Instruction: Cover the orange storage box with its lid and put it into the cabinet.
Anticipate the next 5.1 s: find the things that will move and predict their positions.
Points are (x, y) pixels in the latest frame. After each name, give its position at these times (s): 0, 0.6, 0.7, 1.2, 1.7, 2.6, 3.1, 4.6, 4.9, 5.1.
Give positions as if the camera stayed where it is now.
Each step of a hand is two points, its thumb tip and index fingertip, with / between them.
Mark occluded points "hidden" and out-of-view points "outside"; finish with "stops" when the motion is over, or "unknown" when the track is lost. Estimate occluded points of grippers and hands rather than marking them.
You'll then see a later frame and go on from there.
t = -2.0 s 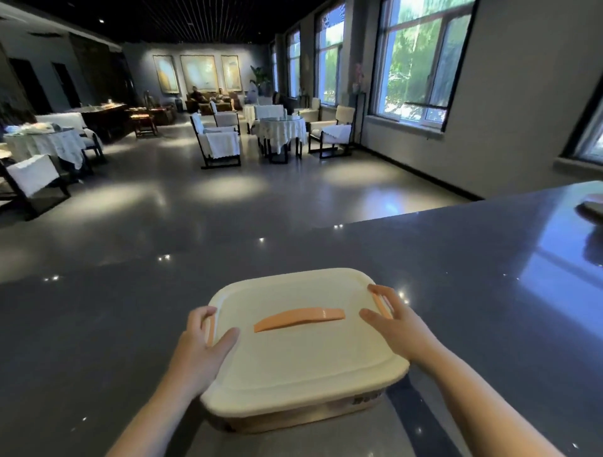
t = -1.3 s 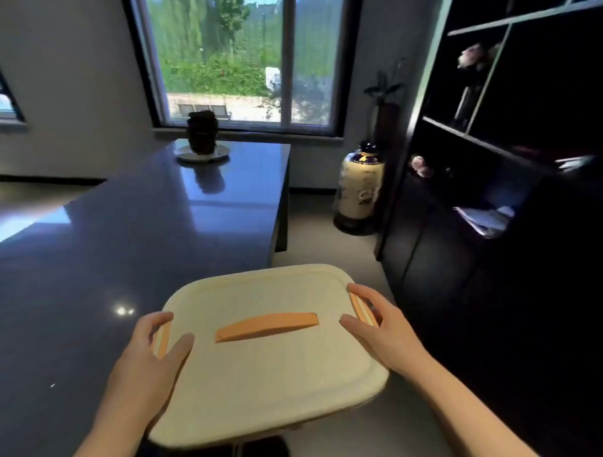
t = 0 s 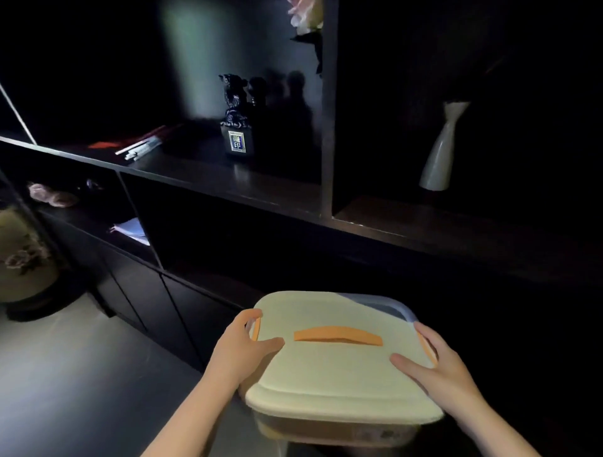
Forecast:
orange storage box with cream lid: (339, 360) (297, 302) (298, 299) (299, 279) (305, 271) stops
dark cabinet door, right-hinged: hidden (274, 328) (274, 328) (274, 328) (274, 328) (305, 362) (317, 456) (387, 444) stops
dark cabinet door, left-hinged: (203, 325) (203, 325) (203, 325) (203, 325) (203, 325) (203, 325) (203, 325) (203, 325) (203, 325) (215, 328)
left hand: (282, 337)/(261, 306) (259, 274)/(256, 266) (263, 286)/(268, 280) (262, 265)/(267, 260) (232, 326)/(246, 301) (248, 373)/(263, 361) outside (249, 344)/(261, 322) (252, 343)/(260, 318) (254, 343)/(257, 317)
right hand: (389, 365)/(407, 327) (317, 287)/(332, 277) (286, 299)/(300, 288) (280, 287)/(297, 279) (255, 379)/(266, 346) (238, 408)/(262, 367) outside (261, 367)/(277, 358) (271, 338)/(286, 338) (276, 335)/(282, 338)

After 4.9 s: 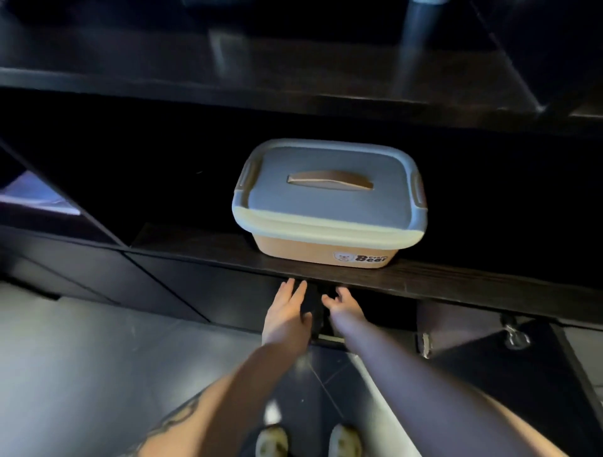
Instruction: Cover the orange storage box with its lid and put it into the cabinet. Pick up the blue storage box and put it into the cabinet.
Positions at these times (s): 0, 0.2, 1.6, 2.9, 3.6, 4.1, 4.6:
dark cabinet door, left-hinged: (219, 294) (229, 295) (113, 347) hidden hidden hidden hidden
left hand: (305, 310)/(301, 276) (307, 309)/(297, 277) outside unknown
right hand: (324, 296)/(335, 288) (327, 290)/(330, 289) outside unknown

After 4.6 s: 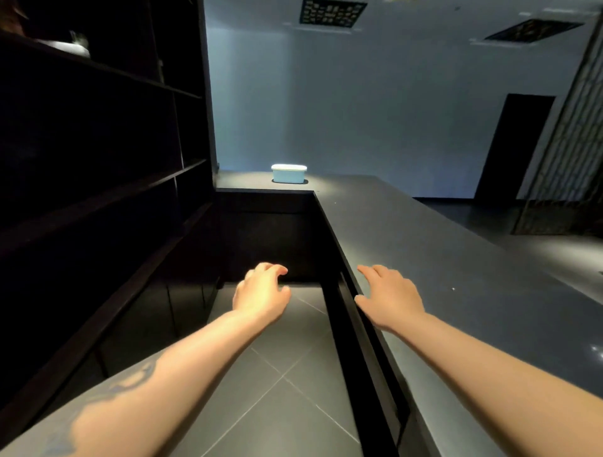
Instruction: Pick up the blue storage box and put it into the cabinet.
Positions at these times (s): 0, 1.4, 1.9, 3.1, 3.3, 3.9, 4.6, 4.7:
blue storage box with cream lid: (289, 173) (289, 173) (289, 173) (289, 173) (289, 173) (290, 174) (318, 177) (322, 180)
left hand: (285, 284)/(286, 266) (271, 175)/(271, 171) (264, 165)/(264, 162) (279, 166)/(276, 164) (278, 166)/(275, 165) (279, 166)/(276, 165) (313, 164)/(315, 162) (318, 166)/(322, 163)
right hand: (359, 290)/(360, 262) (297, 179)/(299, 171) (284, 169)/(286, 164) (300, 168)/(303, 167) (301, 167)/(305, 166) (302, 168)/(308, 167) (321, 171)/(329, 169) (322, 173)/(330, 172)

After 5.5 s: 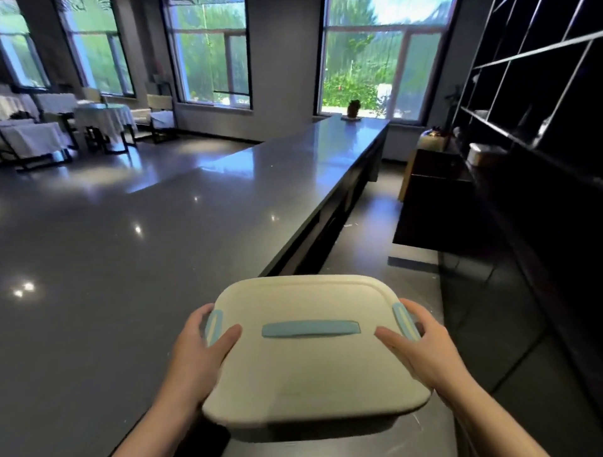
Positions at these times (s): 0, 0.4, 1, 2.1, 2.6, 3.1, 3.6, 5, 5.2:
blue storage box with cream lid: (313, 351) (328, 260) (373, 209) (394, 160) (398, 149) (396, 141) (411, 141) (436, 175) (436, 187)
left hand: (239, 328)/(219, 304) (283, 233)/(275, 220) (344, 195)/(333, 186) (375, 153)/(369, 148) (381, 144)/(375, 141) (383, 137)/(379, 133) (400, 136)/(396, 133) (431, 175)/(436, 174) (434, 185)/(438, 185)
right hand: (376, 329)/(394, 302) (379, 260)/(403, 249) (409, 211)/(424, 203) (415, 160)/(425, 156) (417, 148)/(423, 145) (414, 143)/(419, 141) (427, 143)/(433, 142) (436, 176)/(447, 184) (436, 191)/(446, 196)

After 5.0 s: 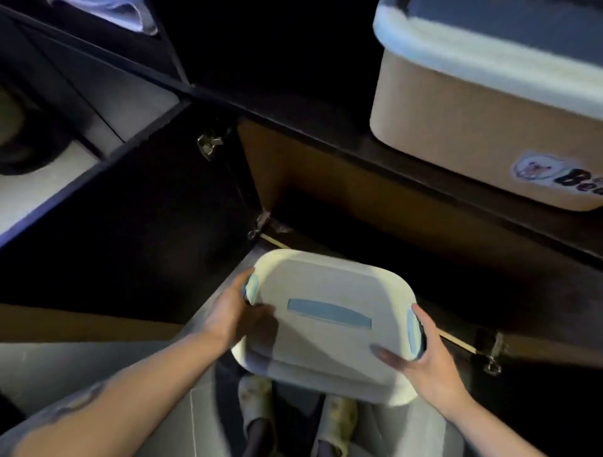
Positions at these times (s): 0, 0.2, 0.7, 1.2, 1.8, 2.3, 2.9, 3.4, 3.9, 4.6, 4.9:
orange storage box with cream lid: (495, 94) (495, 94) (495, 94) (495, 94) (495, 94) (495, 94) (535, 68) (490, 105) (498, 129) (483, 387) (443, 384)
blue storage box with cream lid: (328, 325) (322, 304) (334, 263) (336, 252) (337, 240) stops
left hand: (270, 310)/(257, 270) (282, 285)/(272, 259) (293, 253)/(291, 233) (314, 257)/(311, 240) (313, 258)/(313, 244) (290, 229)/(298, 218) outside (448, 25)/outside (465, 27)/(416, 30) (417, 336)/(396, 228) (399, 342)/(389, 279)
right hand: (375, 353)/(406, 302) (359, 329)/(385, 295) (360, 287)/(377, 264) (342, 276)/(351, 260) (337, 274)/(338, 255) (334, 256)/(334, 237) outside outside outside outside (522, 450)/(585, 448)

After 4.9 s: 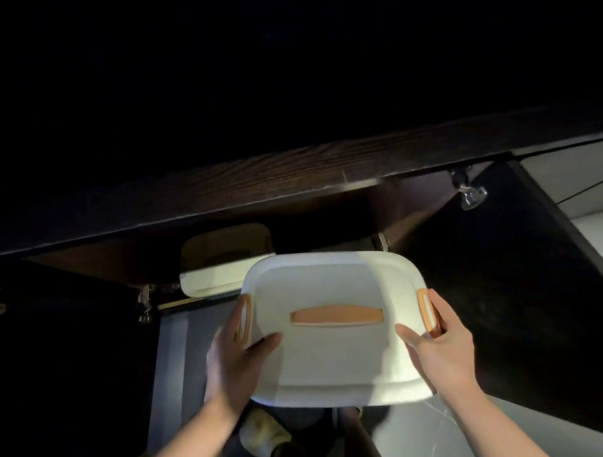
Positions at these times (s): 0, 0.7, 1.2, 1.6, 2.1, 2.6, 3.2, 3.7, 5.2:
orange storage box with cream lid: (337, 328) (335, 264) (328, 258) (325, 252) (315, 243) stops
dark cabinet door, left-hinged: (75, 367) (75, 367) (75, 367) (75, 367) (75, 367) (75, 367) outside outside (122, 341)
left hand: (280, 335)/(244, 291) (306, 276)/(284, 260) (312, 281)/(294, 261) (317, 279)/(305, 253) (299, 283)/(295, 275) (52, 439)/(35, 419) outside outside (435, 351)/(456, 307)
right hand: (398, 330)/(426, 295) (365, 255)/(376, 239) (352, 257)/(362, 238) (339, 274)/(334, 249) (328, 289)/(319, 273) (134, 416)/(105, 387) outside outside (479, 340)/(477, 298)

